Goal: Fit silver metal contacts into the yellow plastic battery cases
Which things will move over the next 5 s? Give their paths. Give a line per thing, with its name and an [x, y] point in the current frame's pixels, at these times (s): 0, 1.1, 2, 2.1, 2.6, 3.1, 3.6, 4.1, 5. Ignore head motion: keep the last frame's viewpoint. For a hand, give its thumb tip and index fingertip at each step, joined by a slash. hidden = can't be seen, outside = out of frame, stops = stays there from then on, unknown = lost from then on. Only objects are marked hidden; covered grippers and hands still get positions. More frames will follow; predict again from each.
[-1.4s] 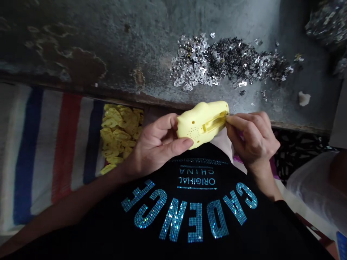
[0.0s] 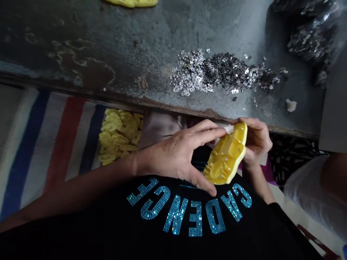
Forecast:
yellow plastic battery case: [227, 154] [193, 113] [201, 125] [201, 126] [199, 132] stops
small silver metal contact: hidden hidden hidden [235, 130] [214, 131] [214, 132] [215, 131] [214, 130] [211, 129]
left hand: [207, 193]/[238, 134] [181, 123]/[176, 124] [198, 124]/[188, 127] [200, 126]/[188, 128] [195, 124]/[187, 133] [205, 135]/[185, 140] [205, 135]/[187, 141] [204, 134]/[187, 142] [205, 132]/[186, 137]
right hand: [232, 139]/[240, 122] [236, 117]/[233, 113] [240, 127]/[241, 129] [236, 127]/[236, 129] [214, 132]/[217, 134] [214, 131]/[216, 135] [216, 132]/[218, 133] [215, 131]/[218, 134] [217, 134]/[219, 132]

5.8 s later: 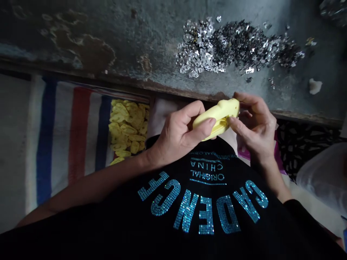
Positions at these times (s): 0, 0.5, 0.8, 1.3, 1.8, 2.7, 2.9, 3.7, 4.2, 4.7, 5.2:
yellow plastic battery case: [216, 119] [239, 136] [242, 137] [197, 120] [191, 111] [205, 108] [206, 109] [208, 112] [210, 110] [213, 108] [214, 107]
small silver metal contact: hidden hidden hidden hidden [249, 81] [235, 103] [228, 109] [221, 109] [221, 108] [224, 105] [227, 104]
left hand: [221, 122]/[202, 130] [235, 171]/[239, 136] [228, 175]/[255, 128] [190, 144]/[201, 98] [184, 116]/[186, 92] [198, 116]/[202, 85] [201, 120]/[204, 85] [211, 121]/[209, 87] [216, 124]/[211, 87] [215, 125]/[213, 83] [211, 129]/[218, 82]

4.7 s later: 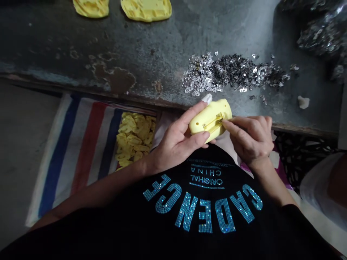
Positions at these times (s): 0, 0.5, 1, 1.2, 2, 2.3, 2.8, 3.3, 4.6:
yellow plastic battery case: [211, 121] [211, 120] [213, 120] [214, 122] [212, 123] [216, 121] [218, 122] stops
small silver metal contact: [221, 118] [222, 118] [224, 119] [224, 120] [222, 122] [226, 122] [229, 125] hidden hidden
left hand: [212, 135]/[211, 101] [209, 139]/[214, 101] [212, 142]/[218, 105] [212, 143]/[219, 106] [210, 141]/[216, 105] [211, 144]/[222, 109] [211, 143]/[229, 112] [213, 145]/[228, 113] [214, 144]/[228, 114]
right hand: [231, 127]/[222, 121] [235, 125]/[227, 121] [235, 125]/[226, 121] [230, 128]/[221, 126] [231, 129]/[221, 126] [228, 126]/[228, 128] [229, 127]/[234, 132] [229, 127]/[233, 132] [225, 127]/[231, 106]

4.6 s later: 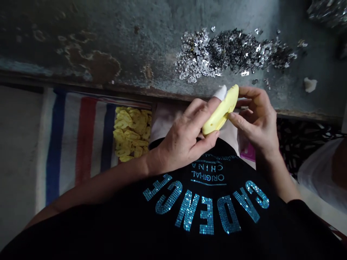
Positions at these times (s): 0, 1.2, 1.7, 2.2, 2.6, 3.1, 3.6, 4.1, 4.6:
yellow plastic battery case: [221, 110] [136, 118] hidden hidden hidden hidden hidden hidden hidden
yellow plastic battery case: outside outside outside [216, 117] [222, 114] [228, 106] [235, 100] [233, 99] [222, 98]
small silver metal contact: hidden hidden hidden hidden hidden hidden [259, 99] [246, 109] [239, 109]
left hand: [215, 135]/[231, 100] [134, 137]/[129, 125] [100, 120]/[97, 110] [196, 122]/[200, 119] [203, 112]/[200, 105] [208, 110]/[195, 101] [209, 107]/[201, 101] [215, 111]/[204, 105] [216, 118]/[202, 107]
right hand: [227, 117]/[233, 92] [174, 66]/[166, 44] outside [234, 121]/[230, 106] [265, 83]/[261, 81] [258, 82]/[258, 83] [257, 101]/[257, 93] [247, 113]/[250, 113] [240, 114]/[238, 115]

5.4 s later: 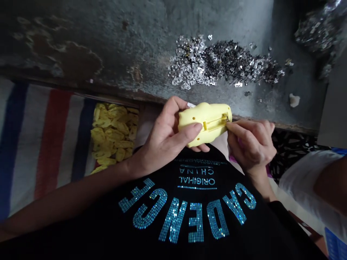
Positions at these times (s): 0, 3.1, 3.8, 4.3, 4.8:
yellow plastic battery case: [204, 123] hidden [206, 125] [205, 124] [217, 131]
right hand: [231, 129]/[226, 126] [229, 127]/[232, 131] [226, 125]/[227, 128] [232, 129]/[224, 125] [225, 128]/[228, 115]

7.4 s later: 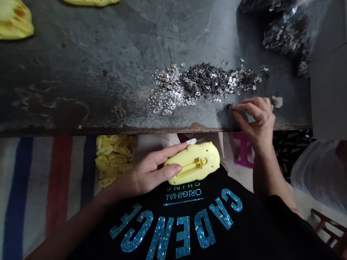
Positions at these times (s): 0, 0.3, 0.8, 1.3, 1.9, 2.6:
yellow plastic battery case: [191, 163] [194, 160] [191, 155] [192, 155] [187, 154] [189, 153]
left hand: [182, 164]/[187, 145] [185, 159]/[186, 147] [182, 150]/[185, 136] [183, 149]/[185, 139] [176, 147]/[180, 138] [179, 146]/[180, 139]
right hand: [233, 110]/[231, 110] [230, 105]/[228, 105] [240, 106]/[238, 106] [232, 105]/[229, 105] [220, 112]/[212, 110] [225, 113]/[222, 113]

